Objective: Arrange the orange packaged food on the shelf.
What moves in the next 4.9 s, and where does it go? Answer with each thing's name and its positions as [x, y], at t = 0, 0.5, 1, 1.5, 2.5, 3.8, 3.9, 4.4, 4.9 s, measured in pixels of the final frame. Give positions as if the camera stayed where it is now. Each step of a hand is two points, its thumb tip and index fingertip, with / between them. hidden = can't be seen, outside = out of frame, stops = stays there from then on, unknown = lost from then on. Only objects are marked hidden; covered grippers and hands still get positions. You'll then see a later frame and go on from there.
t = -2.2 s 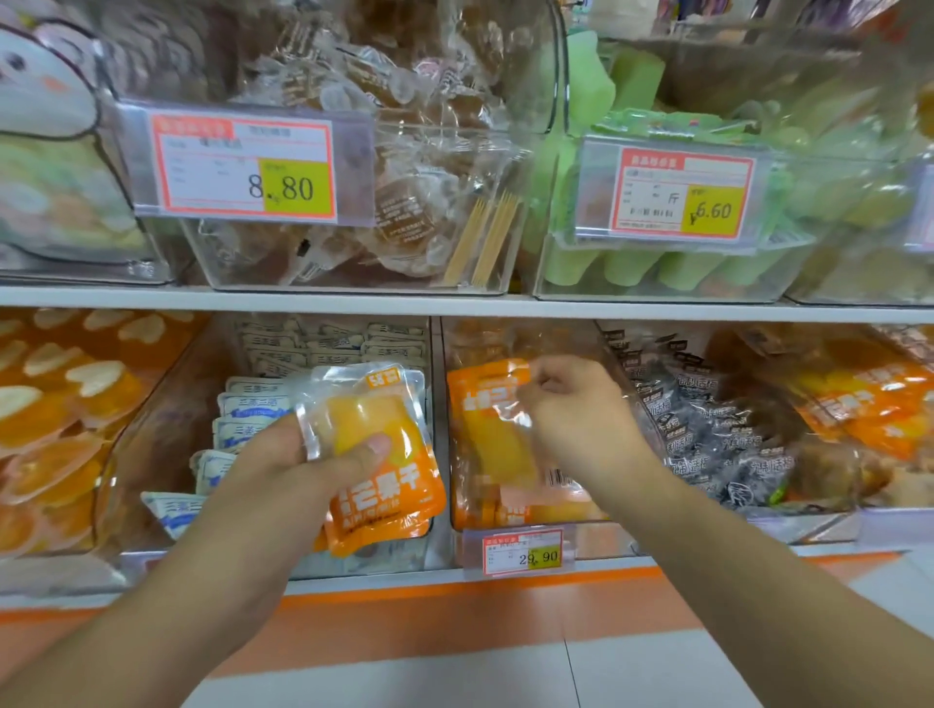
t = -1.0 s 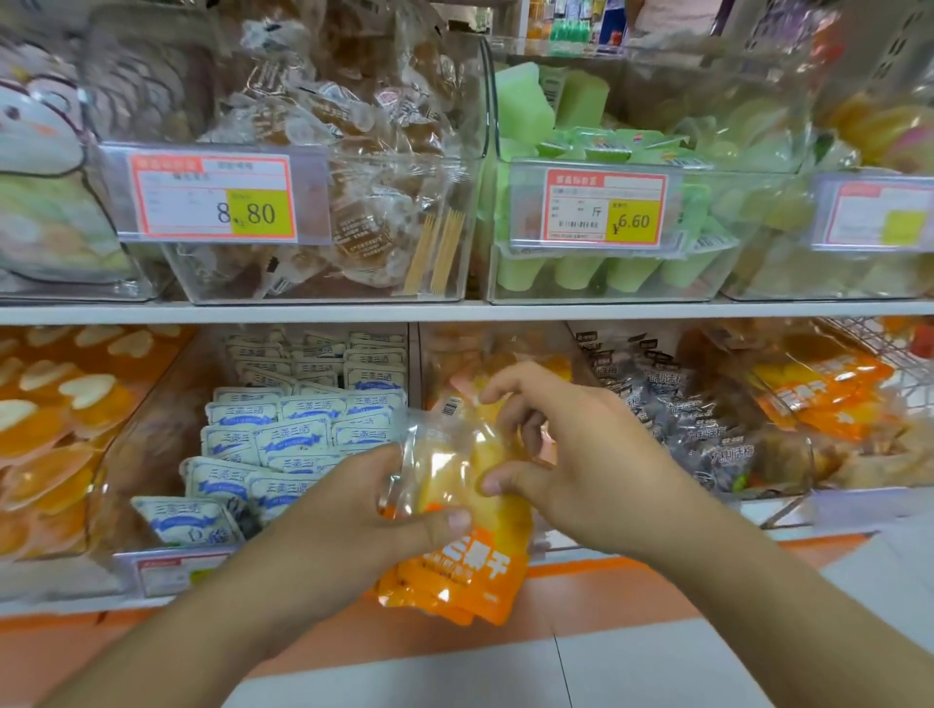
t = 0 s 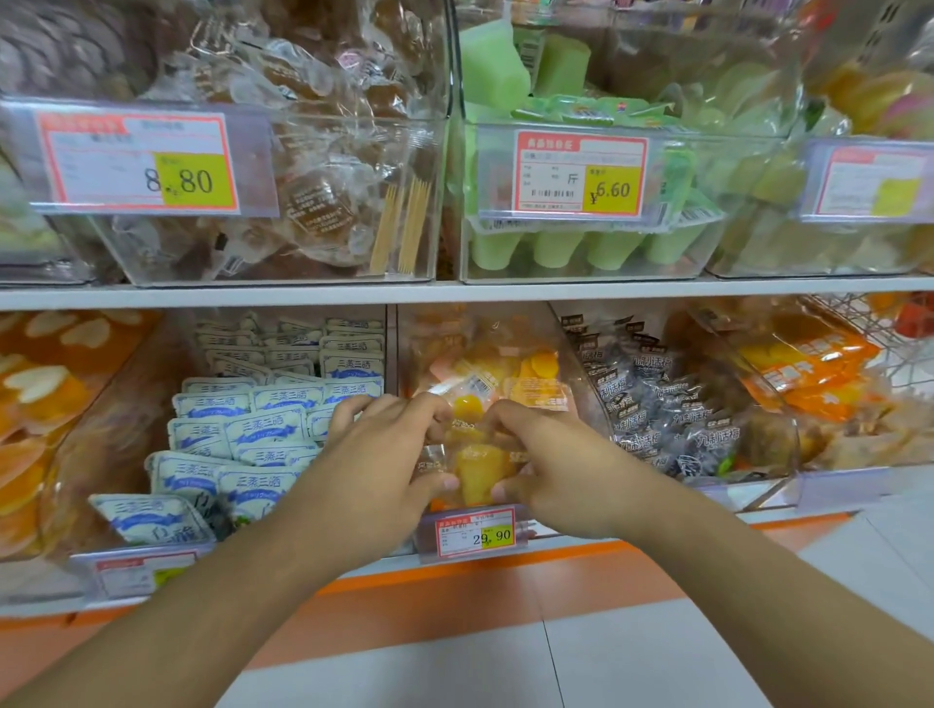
orange dried mango packet: [479, 470] [480, 481] [473, 486] [477, 492] hidden [466, 494] stops
orange dried mango packet: hidden hidden [543, 434] [562, 435] [552, 433] [555, 483] stops
orange dried mango packet: hidden hidden hidden hidden [564, 472] [527, 356] [539, 361] [555, 430] [549, 452]
left hand: [463, 467]/[457, 404] [467, 484]/[456, 466] [453, 485]/[470, 438] [463, 476]/[478, 421] [546, 422]/[536, 421] [460, 435]/[473, 405] [460, 435]/[475, 402] [460, 434]/[480, 401] [450, 449]/[477, 428]
right hand: [490, 488]/[487, 445] [495, 473]/[475, 450] [560, 416]/[536, 392] [568, 441]/[582, 432] [564, 447]/[561, 409] [544, 363]/[541, 362] [562, 389]/[546, 367] [567, 428]/[552, 420] [500, 414]/[512, 383]

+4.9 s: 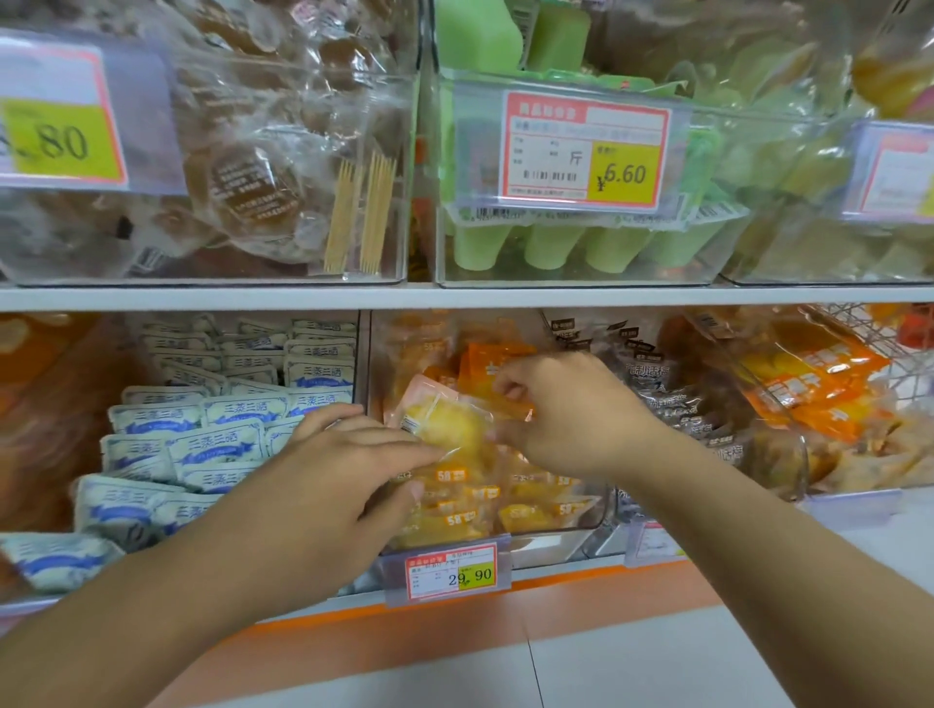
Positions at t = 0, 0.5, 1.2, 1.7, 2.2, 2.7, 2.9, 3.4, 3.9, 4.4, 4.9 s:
orange dried mango packet: [445, 419] [438, 429] [401, 474] [333, 449] [398, 474] [423, 517] [446, 488] [476, 392] [451, 457] [443, 462] [401, 467]
orange dried mango packet: hidden [476, 369] [524, 437] [538, 416] [424, 457] [443, 492] [461, 468] [498, 411] [475, 468] [463, 473] [410, 491]
left hand: [423, 479]/[455, 451] [420, 466]/[450, 419] [363, 468]/[365, 440] [340, 464]/[336, 425] [383, 458]/[379, 426] [436, 505]/[432, 462] [439, 487]/[451, 432] [420, 537]/[410, 447] [393, 537]/[398, 522] [395, 541]/[392, 538] [408, 530]/[402, 406]
right hand: [483, 432]/[496, 395] [501, 381]/[534, 373] [550, 431]/[517, 404] [585, 422]/[593, 396] [549, 471]/[483, 391] [490, 443]/[502, 423] [468, 470]/[473, 411] [515, 408]/[523, 386] [490, 470]/[489, 448] [479, 475]/[483, 451] [427, 488]/[427, 479]

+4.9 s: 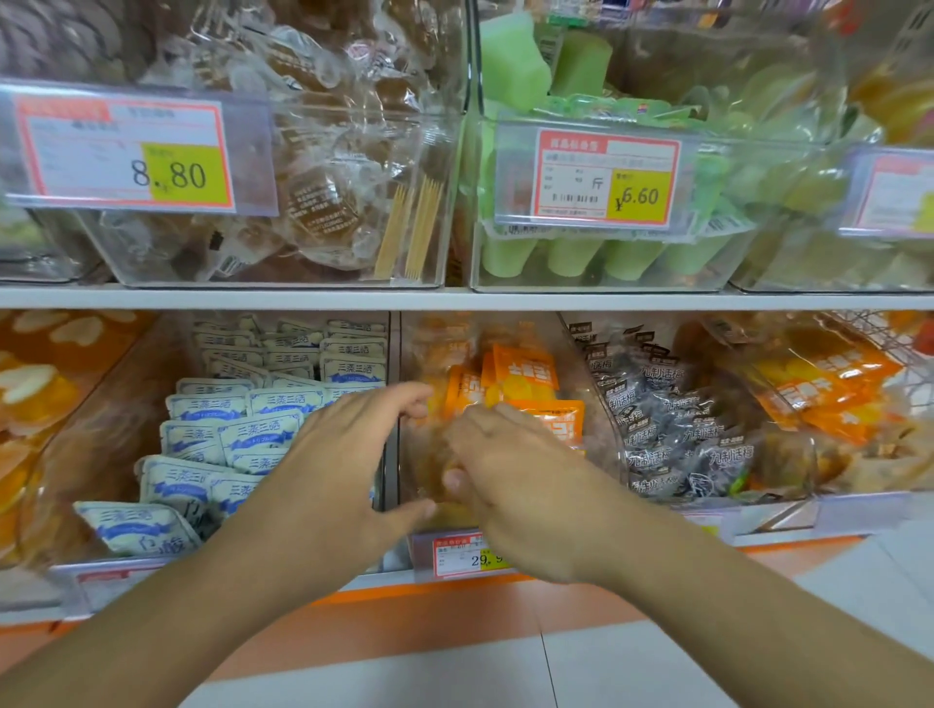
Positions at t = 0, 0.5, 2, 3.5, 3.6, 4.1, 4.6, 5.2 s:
orange dried mango packet: [435, 453] [442, 445] [463, 456] hidden hidden hidden hidden hidden
orange dried mango packet: [442, 474] [450, 467] [476, 479] hidden hidden hidden hidden hidden
orange dried mango packet: [521, 374] [521, 374] [507, 382] [579, 397] [586, 395] [564, 450] [542, 476] [546, 474]
left hand: [440, 510]/[436, 398] [447, 460]/[449, 368] [451, 449]/[474, 442] [567, 403]/[573, 358] [568, 425]/[581, 359] [548, 450]/[527, 451] [521, 469]/[492, 389] [488, 481]/[480, 436]
right hand: [456, 473]/[456, 466] [451, 493]/[447, 446] [501, 397]/[497, 363] [586, 409]/[602, 381] [601, 405]/[618, 383] [577, 460]/[590, 425] [566, 481]/[583, 480] [498, 396]/[501, 378]

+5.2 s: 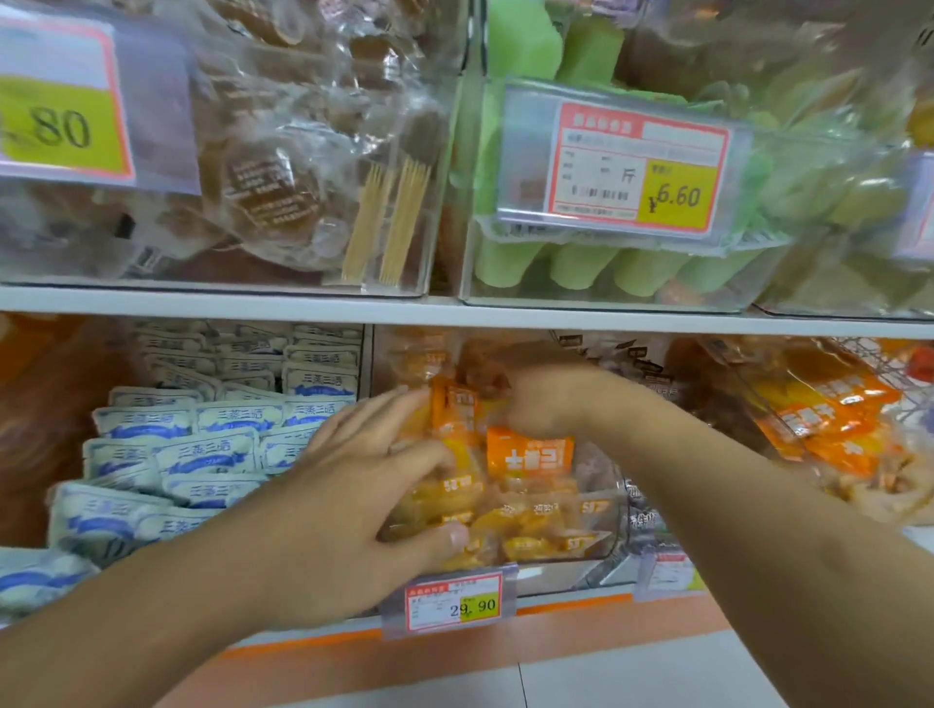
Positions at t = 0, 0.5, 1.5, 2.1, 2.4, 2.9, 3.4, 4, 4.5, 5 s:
orange dried mango packet: [445, 409] [443, 417] [606, 444] [535, 476] [536, 488] [536, 488] [536, 488] hidden hidden hidden
orange dried mango packet: hidden hidden [424, 419] [424, 419] [424, 419] [425, 421] [482, 397] [537, 474] [538, 482] [538, 482]
orange dried mango packet: [530, 460] [530, 460] [530, 460] [530, 460] [530, 460] [530, 460] [530, 460] [530, 460] [521, 445] [572, 420]
left hand: [471, 528]/[462, 469] [460, 541]/[468, 456] [460, 535]/[473, 441] [456, 550]/[470, 470] [430, 562]/[450, 502] [416, 559]/[429, 501] [423, 575]/[446, 502] [428, 569]/[448, 499] [434, 569]/[450, 500] [453, 524]/[456, 420]
right hand: [481, 416]/[485, 396] [503, 410]/[496, 393] [637, 424]/[625, 412] [553, 469]/[526, 479] [484, 401]/[459, 367] [424, 417]/[419, 384] [514, 392]/[506, 380] [549, 447]/[557, 470] [517, 417]/[509, 416] [643, 427]/[638, 438]

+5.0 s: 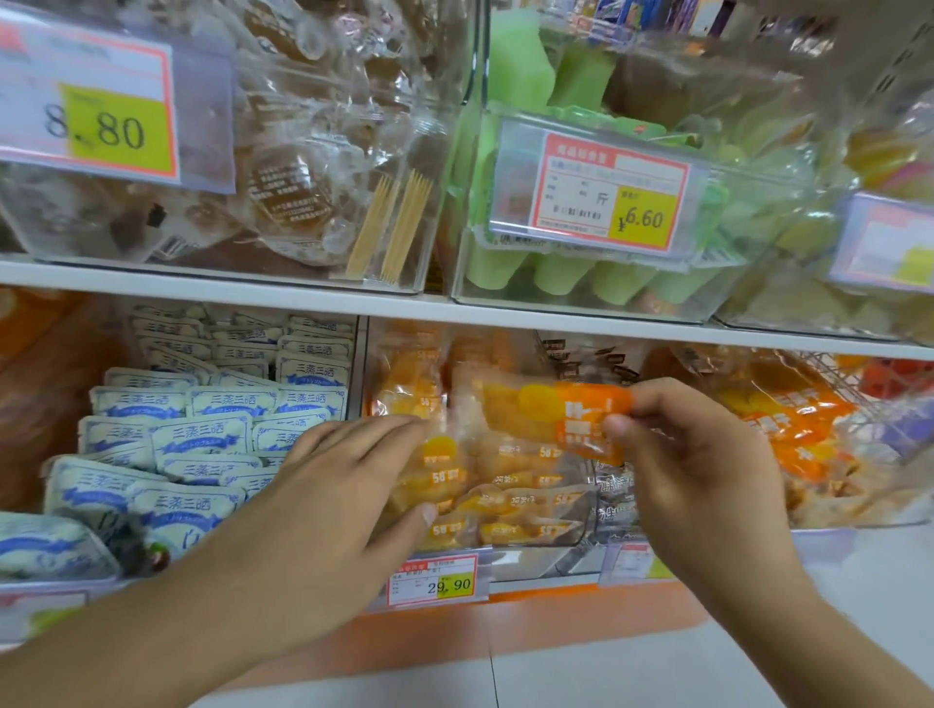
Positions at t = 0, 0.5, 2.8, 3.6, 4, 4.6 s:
orange dried mango packet: [552, 415] [474, 430] [417, 447] stops
orange dried mango packet: [409, 387] hidden [399, 395] [415, 392] [417, 418] [416, 414]
left hand: [438, 501]/[445, 410] [445, 444]/[455, 412] [422, 519]/[407, 484] [446, 471]/[419, 441] [424, 476]/[415, 430] [435, 473]/[412, 426]
right hand: [615, 423]/[609, 432] [584, 468]/[574, 437] [423, 453]/[414, 434] [432, 373]/[411, 347] [414, 409]/[397, 397] [431, 355]/[434, 362]

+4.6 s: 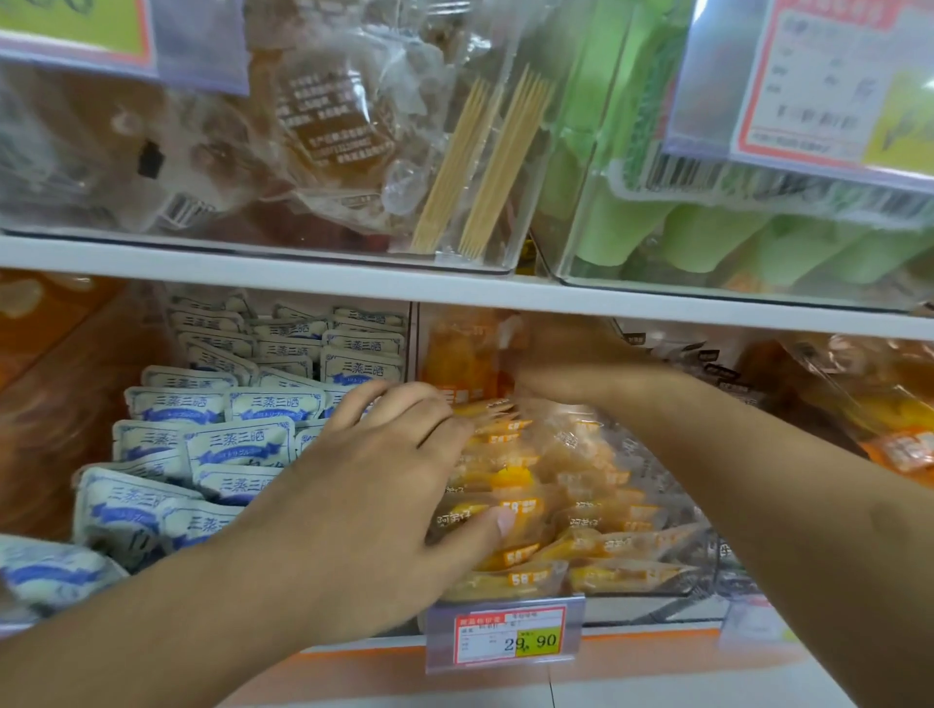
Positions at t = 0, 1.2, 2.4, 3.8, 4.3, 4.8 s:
left hand: [516, 506]/[479, 440] [506, 492]/[479, 380] [480, 475]/[485, 378] [467, 482]/[468, 426] [464, 482]/[463, 436] [467, 484]/[466, 436]
right hand: [493, 351]/[496, 360] [477, 362]/[468, 328] [469, 321]/[472, 341] [469, 394]/[462, 381] [465, 414]/[467, 381] [470, 412]/[470, 401]

